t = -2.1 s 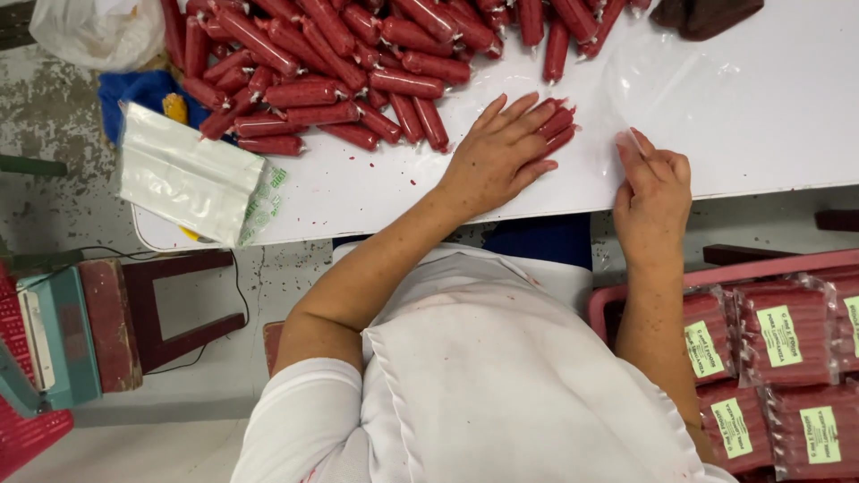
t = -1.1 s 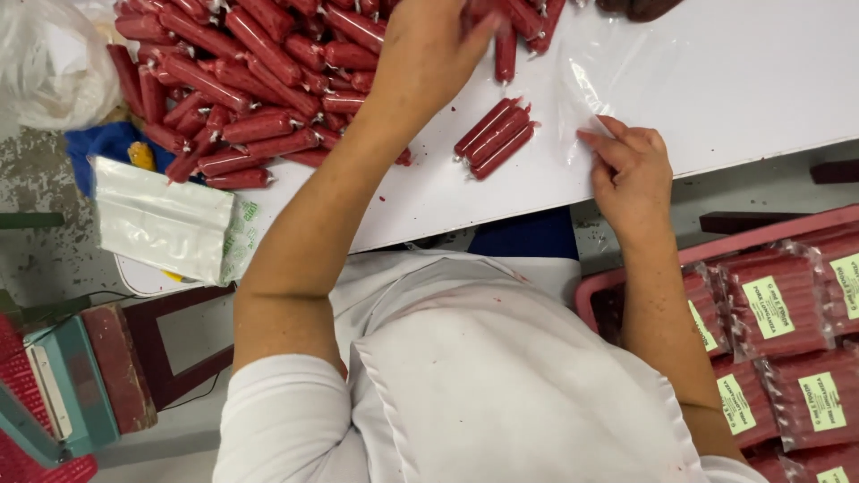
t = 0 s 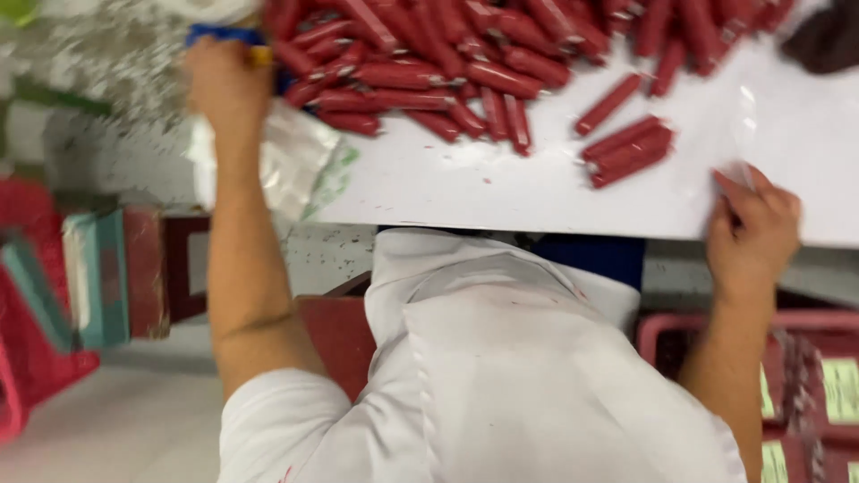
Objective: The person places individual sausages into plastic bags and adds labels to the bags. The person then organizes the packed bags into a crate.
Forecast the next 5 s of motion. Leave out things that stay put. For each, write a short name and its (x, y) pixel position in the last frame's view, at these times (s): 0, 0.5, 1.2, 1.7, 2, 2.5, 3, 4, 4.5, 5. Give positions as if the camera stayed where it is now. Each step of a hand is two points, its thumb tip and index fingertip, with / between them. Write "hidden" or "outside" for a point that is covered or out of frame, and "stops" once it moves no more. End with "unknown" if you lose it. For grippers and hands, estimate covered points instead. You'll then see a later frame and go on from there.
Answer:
clear plastic bag: (738, 127) (756, 141) (771, 135) (777, 129) (777, 126) (780, 131) (783, 134) (779, 139) (781, 140) (735, 128)
red sausage: (607, 105) (607, 105) (607, 105) (607, 105) (607, 105) (607, 105) (625, 86) (613, 93) stops
yellow cutter: (259, 56) (610, 82) (651, 84) (683, 79) (675, 63) (659, 31) hidden hidden hidden hidden
left hand: (261, 57)/(242, 54) (599, 78)/(608, 26) (635, 109)/(677, 33) (639, 119)/(690, 101) (705, 92)/(719, 90) (665, 53)/(667, 28) (607, 112)/(620, 83) (642, 73)/(712, 30) (680, 73)/(768, 36) (295, 46)/(289, 17)
right hand: (725, 205)/(722, 177) (730, 205)/(722, 187) (733, 203)/(724, 183) (728, 204)/(726, 180) (724, 205)/(723, 186) (729, 205)/(724, 183) (731, 207)/(724, 185) (731, 207)/(724, 183) (733, 205)/(728, 180) (739, 204)/(703, 175)

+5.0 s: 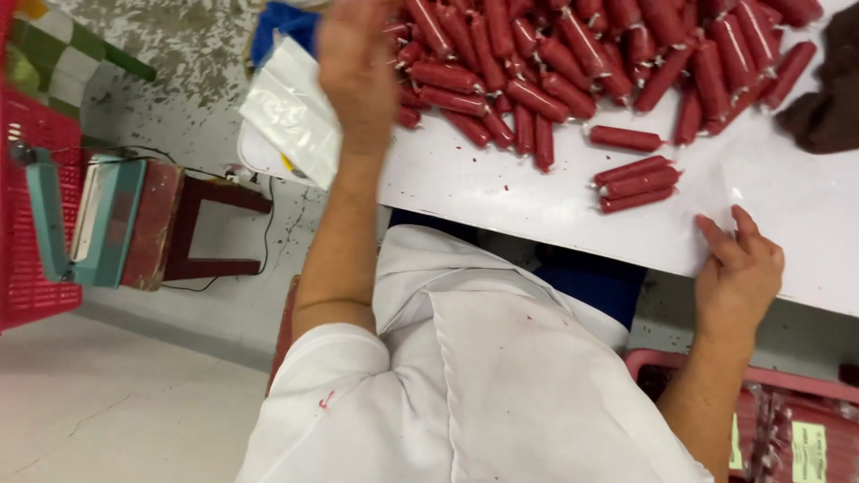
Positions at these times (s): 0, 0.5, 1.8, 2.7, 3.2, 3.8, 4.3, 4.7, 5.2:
clear plastic bag: (735, 181) (783, 178) (763, 199) (755, 204) (740, 199) (710, 190) (704, 189) (686, 192) (671, 205)
bunch of three red sausages: (636, 184) (636, 184) (647, 259) (654, 234) (711, 215) (694, 204) (694, 204) (677, 213) (678, 216)
red sausage: (625, 138) (625, 138) (659, 241) (673, 203) (681, 179) (685, 165) (676, 166) (665, 166) (671, 172)
red sausage: hidden (702, 121) (702, 121) (702, 121) (702, 121) (702, 121) (702, 121) (702, 121) (663, 140)
left hand: (374, 26)/outside (593, 132)/(624, 117) (636, 278)/(682, 237) (646, 263)/(700, 184) (632, 235)/(679, 183) (649, 200)/(677, 178) (666, 218)/(690, 184) (617, 232)/(661, 195) (548, 216)/(577, 200)
right hand: (731, 250)/(702, 219) (727, 258)/(731, 221) (674, 281)/(703, 214) (632, 243)/(674, 198) (660, 234)/(667, 204) (715, 213)/(729, 201) (709, 210)/(731, 193) (697, 204)/(696, 196) (698, 104)/(723, 57)

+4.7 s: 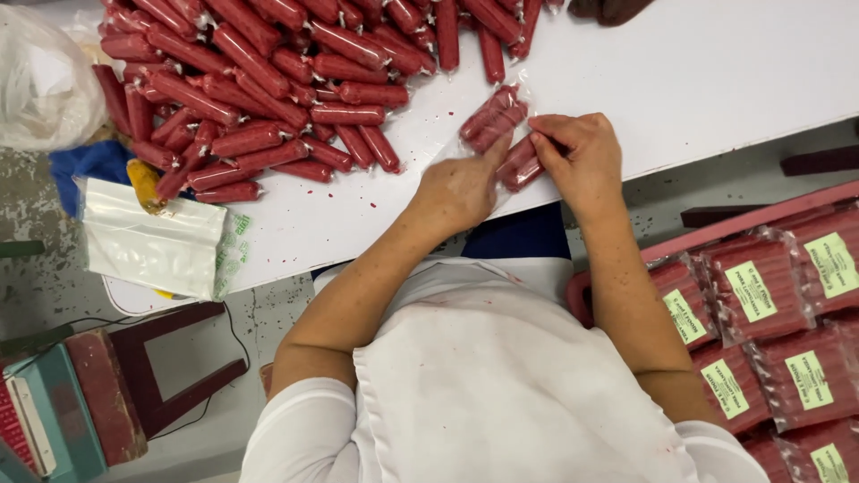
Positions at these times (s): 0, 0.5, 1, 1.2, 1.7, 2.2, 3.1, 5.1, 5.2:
clear plastic bag: (499, 138) (479, 167) (479, 167) (479, 167) (516, 142) (533, 122) (514, 127) (508, 140) (508, 140)
bunch of three red sausages: (517, 152) (510, 161) (510, 161) (510, 161) (533, 154) (552, 119) (541, 113) (527, 155) (527, 155)
red sausage: (486, 113) (480, 125) (480, 125) (480, 125) (491, 115) (511, 91) (490, 105) (526, 98) (526, 98)
red sausage: hidden hidden (415, 190) (397, 226) hidden hidden hidden hidden hidden
red sausage: (491, 54) (480, 83) (471, 69) stops
red sausage: hidden hidden hidden hidden (539, 43) (547, 40) (564, 23) stops
left hand: (488, 189)/(506, 135) (403, 221)/(420, 192) (403, 205)/(404, 179) (395, 237)/(391, 217) (470, 180)/(499, 155) (503, 159)/(515, 144) (462, 193)/(454, 201) (374, 213)/(360, 191) (372, 211)/(362, 191)
right hand: (532, 132)/(530, 123) (485, 36)/outside (505, 133)/(519, 65) (558, 124)/(532, 79) (559, 118)/(527, 84) (573, 75)/(546, 35) (498, 152)/(492, 132) unknown

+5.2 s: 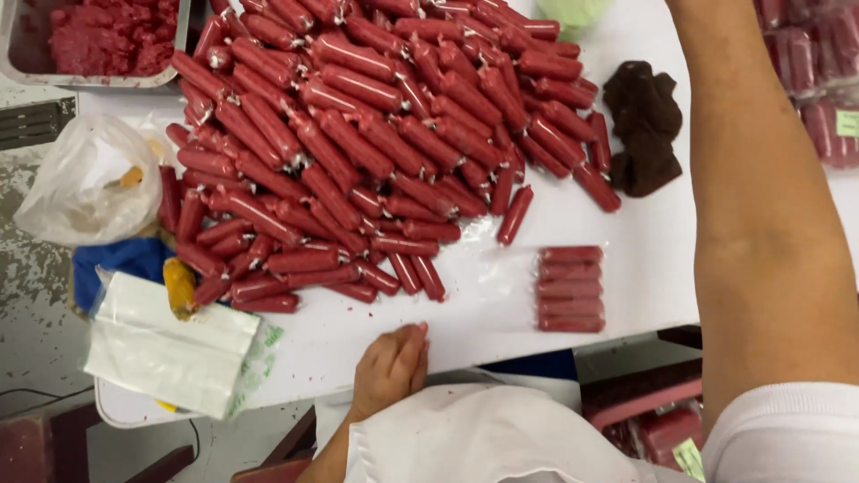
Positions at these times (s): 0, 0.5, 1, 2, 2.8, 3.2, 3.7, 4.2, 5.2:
clear plastic bag: (553, 288) (553, 288) (553, 288) (551, 294) (566, 293) (570, 306) (562, 303) (554, 301) (616, 269)
light green label: hidden hidden hidden (459, 288) (564, 270) (573, 282) (572, 281) (581, 293) (603, 290)
left hand: (422, 343)/(420, 326) (420, 337)/(428, 326) (416, 340)/(423, 328) (461, 307)/(455, 307) (554, 294)/(539, 299) (539, 281)/(563, 283) (325, 312)/(343, 318) (512, 279)/(502, 243) (587, 319)/(566, 243)

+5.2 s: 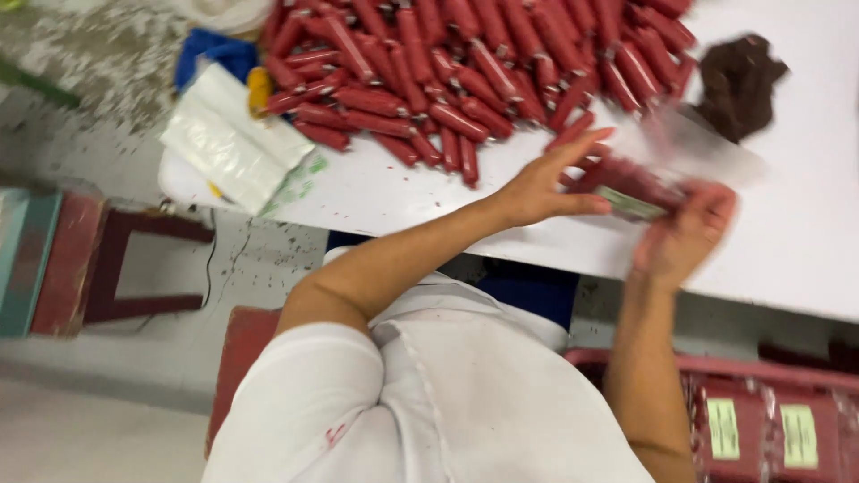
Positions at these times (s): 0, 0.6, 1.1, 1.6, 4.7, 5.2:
clear plastic bag: (651, 181) (613, 212) (585, 240) (609, 236) hidden hidden
left hand: (609, 198)/(614, 129) (586, 201)/(597, 195) (551, 235)/(561, 217) (573, 232)/(607, 227) (562, 245)/(581, 239) (170, 124)/(175, 129)
right hand: (709, 191)/(701, 200) (623, 234)/(639, 224) (617, 263)/(651, 246) (637, 230)/(714, 190) (596, 232)/(547, 206) (161, 418)/(152, 378)

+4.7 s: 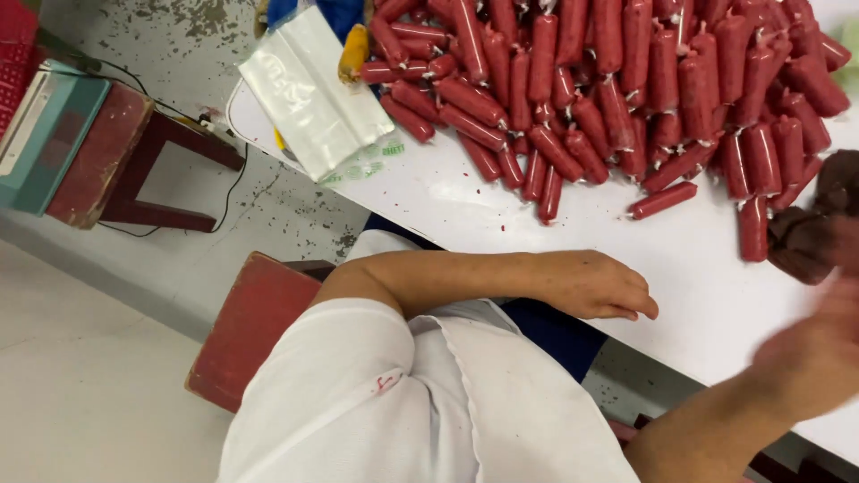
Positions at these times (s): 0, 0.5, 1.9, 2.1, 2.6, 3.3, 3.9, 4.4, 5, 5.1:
clear plastic bag: hidden hidden hidden hidden (312, 86) (707, 339) (708, 314) (718, 326) (714, 320) (718, 316)
red sausage: (662, 201) (662, 201) (662, 201) (662, 201) (662, 201) (662, 201) (667, 193) (670, 257) (670, 257) (682, 255)
red sausage: hidden hidden hidden hidden (670, 162) (670, 162) (670, 162) (691, 148) (689, 242) (686, 241)
left hand: (629, 312)/(651, 312) (278, 69)/(281, 76) (356, 136)/(353, 129) (354, 139)/(342, 121) (347, 131)/(340, 132) (611, 272)/(671, 274) (689, 270)/(695, 233) (671, 199)/(697, 170) (704, 245)/(702, 216) (690, 272)/(708, 222)
right hand: (720, 344)/(673, 298) (237, 417)/(237, 373) (518, 344)/(497, 324) (519, 349)/(498, 326) (516, 354)/(501, 328) (724, 348)/(836, 360) (705, 328)/(727, 301) (678, 330)/(690, 326) (678, 331)/(677, 325) (666, 335)/(681, 323)

